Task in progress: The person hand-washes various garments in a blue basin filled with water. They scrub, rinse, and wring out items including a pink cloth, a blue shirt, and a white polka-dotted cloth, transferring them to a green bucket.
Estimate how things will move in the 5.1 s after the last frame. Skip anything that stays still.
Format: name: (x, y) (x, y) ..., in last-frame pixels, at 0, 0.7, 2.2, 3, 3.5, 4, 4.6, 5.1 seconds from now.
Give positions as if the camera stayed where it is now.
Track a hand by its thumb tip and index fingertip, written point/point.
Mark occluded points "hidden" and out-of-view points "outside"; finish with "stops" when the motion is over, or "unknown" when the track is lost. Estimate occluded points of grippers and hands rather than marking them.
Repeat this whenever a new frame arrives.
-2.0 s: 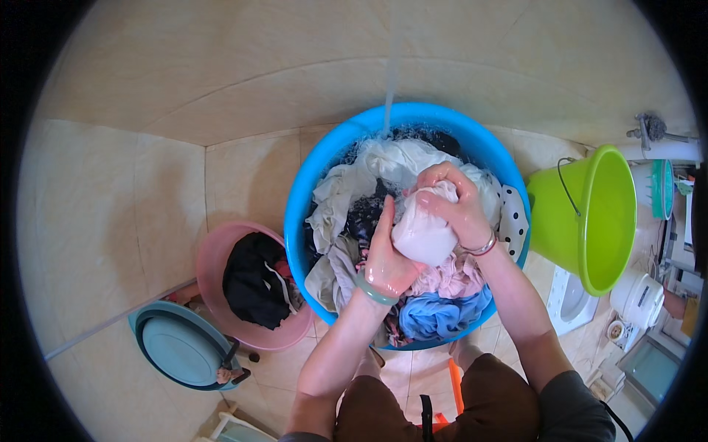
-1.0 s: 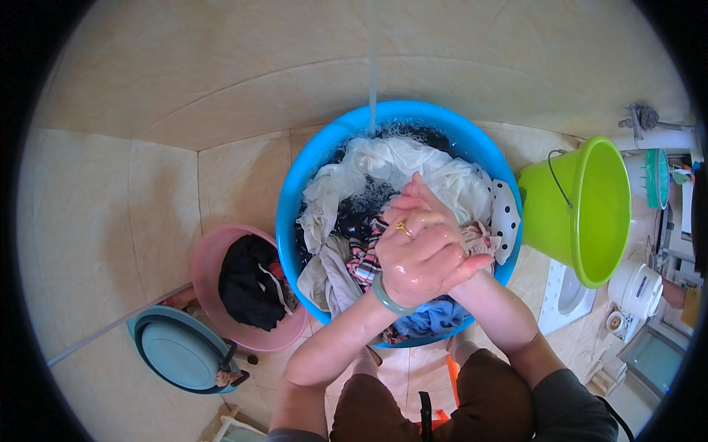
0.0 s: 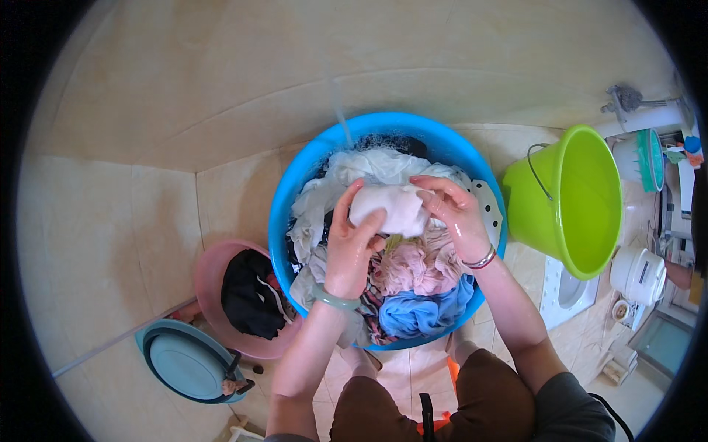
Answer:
small pinkish-white cloth: (389, 210) (553, 225) hidden hidden hidden hidden hidden hidden
pink cloth: (418, 266) hidden (421, 245) (338, 194) (366, 202) (349, 226) (367, 258) (349, 211)
left hand: (385, 216)/(365, 184) (585, 205)/(581, 164) (361, 212)/(370, 196) (361, 212)/(356, 184) (359, 214)/(353, 192) (319, 193)/(348, 188) (335, 218)/(349, 212) (346, 215)/(333, 198)
right hand: (422, 199)/(416, 187) (570, 214)/(571, 180) (460, 235)/(461, 198) (377, 215)/(367, 196) (380, 204)/(377, 198) (352, 321)/(325, 309) (342, 227)/(348, 226) (379, 211)/(366, 197)

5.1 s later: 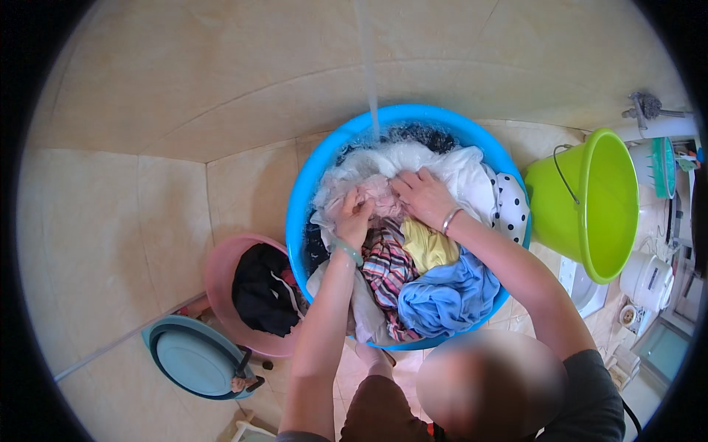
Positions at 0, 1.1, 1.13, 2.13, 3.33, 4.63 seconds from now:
pink cloth: (376, 199) (383, 229) (394, 227) (395, 189) (434, 269) (429, 274)
left hand: (373, 203)/(359, 185) (368, 200)/(364, 207) (365, 197)/(367, 200) (370, 193)/(372, 183) (385, 224)/(432, 210) (469, 310)/(470, 298)
right hand: (407, 200)/(395, 185) (368, 212)/(374, 212) (387, 197)/(390, 196) (414, 207)/(412, 192) (426, 284)/(427, 262) (394, 244)/(393, 256)

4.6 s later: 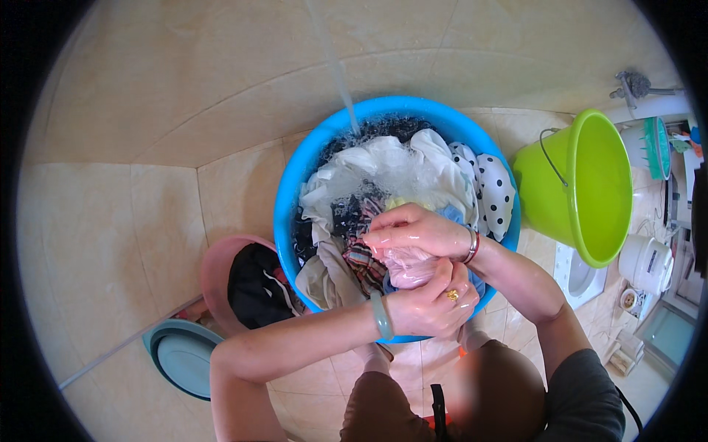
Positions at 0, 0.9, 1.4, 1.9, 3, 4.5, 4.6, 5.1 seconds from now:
pink cloth: (410, 265) (401, 219) (407, 263) (570, 249) (619, 230) hidden hidden hidden
left hand: (453, 300)/(453, 288) (368, 209)/(368, 196) (371, 251)/(389, 241) (574, 235)/(537, 212) (496, 110)/(466, 87) (280, 152)/(295, 124) (291, 169)/(302, 144) (316, 195)/(320, 173)
right hand: (369, 237)/(370, 250) (425, 175)/(402, 177) (457, 277)/(448, 200) (611, 257)/(619, 226) (561, 58)/(528, 50) outside outside/(425, 11) unknown

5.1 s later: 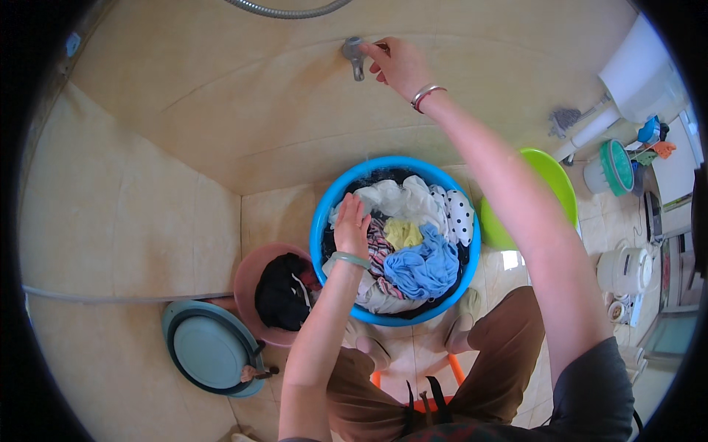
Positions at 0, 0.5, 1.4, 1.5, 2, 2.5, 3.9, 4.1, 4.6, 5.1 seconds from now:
light blue garment: (424, 265) (424, 265) (424, 265) (424, 265) (428, 268) (424, 255) (386, 228) (386, 225) (383, 215) (387, 213)
left hand: (348, 200)/(348, 195) (349, 201)/(350, 196) (389, 232)/(385, 220) (391, 229)/(388, 217) (401, 289)/(398, 262) (404, 238)/(404, 239) (385, 237)/(380, 220) (381, 239)/(383, 228) (366, 206)/(370, 206) (376, 193)/(392, 204)
right hand: (365, 46)/(373, 58) (362, 46)/(370, 63) (405, 108)/(403, 103) (396, 66)/(396, 57) (430, 249)/(417, 230) (442, 254)/(435, 233) (392, 231)/(396, 227) (392, 231)/(397, 233) (401, 240)/(391, 234) (376, 249)/(379, 237)

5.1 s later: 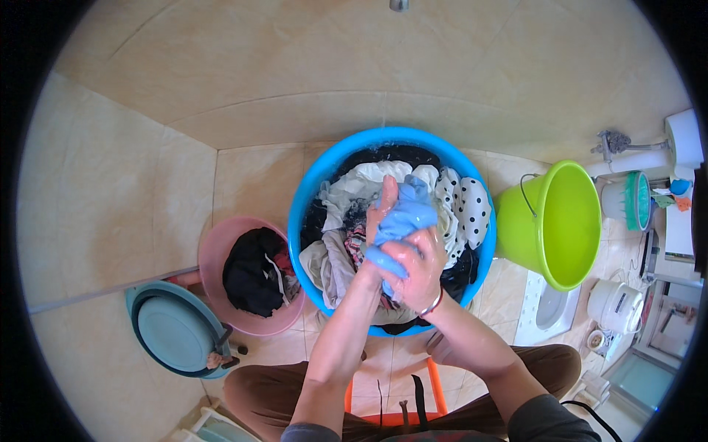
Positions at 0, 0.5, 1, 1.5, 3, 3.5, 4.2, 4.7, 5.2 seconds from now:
light blue garment: (403, 224) (396, 212) (368, 211) (386, 213) (364, 207) (369, 202) (404, 226) (394, 234) (431, 228)
left hand: (387, 181)/(406, 200) (368, 202)/(373, 202) (372, 213)/(363, 199) (362, 192)/(373, 188) (362, 212)/(353, 201) (356, 196)/(362, 190) (378, 193)/(396, 201) (364, 208)/(366, 208) (333, 213)/(332, 207)
right hand: (375, 261)/(384, 250) (417, 179)/(421, 179) (391, 211)/(387, 202) (392, 252)/(375, 243) (395, 214)/(381, 198) (399, 220)/(383, 215) (368, 255)/(385, 247) (420, 198)/(417, 200) (515, 156)/(482, 181)

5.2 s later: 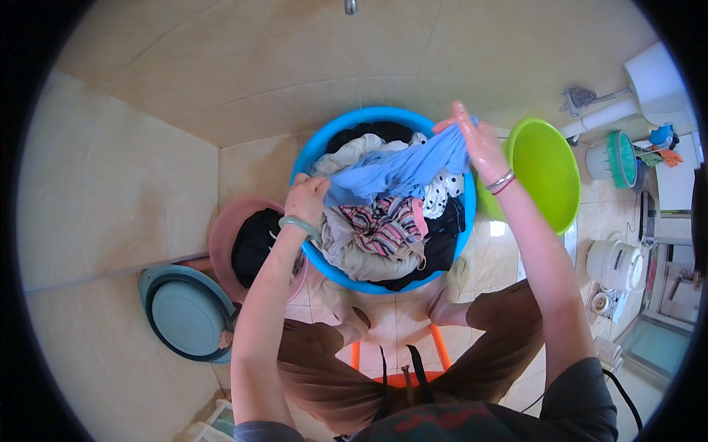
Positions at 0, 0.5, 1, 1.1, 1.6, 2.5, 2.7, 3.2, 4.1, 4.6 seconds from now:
light blue garment: (398, 171) (426, 187) (393, 174) (395, 173) (376, 176) (383, 194) (375, 184) (401, 164) (386, 173) (382, 188)
left hand: (325, 183)/(323, 180) (401, 191)/(391, 179) (361, 142)/(363, 126) (324, 156)/(334, 138) (331, 166)/(341, 147) (355, 184)/(355, 184) (337, 174)/(340, 167) (339, 170)/(342, 155) (372, 177)/(369, 170) (371, 191)/(373, 182)
right hand: (457, 105)/(440, 133) (452, 167)/(441, 175) (463, 157)/(466, 147) (473, 137)/(472, 127) (412, 159)/(401, 147) (390, 170)/(393, 170) (398, 166)/(399, 158) (458, 116)/(450, 112) (414, 165)/(406, 156) (386, 199)/(382, 184)

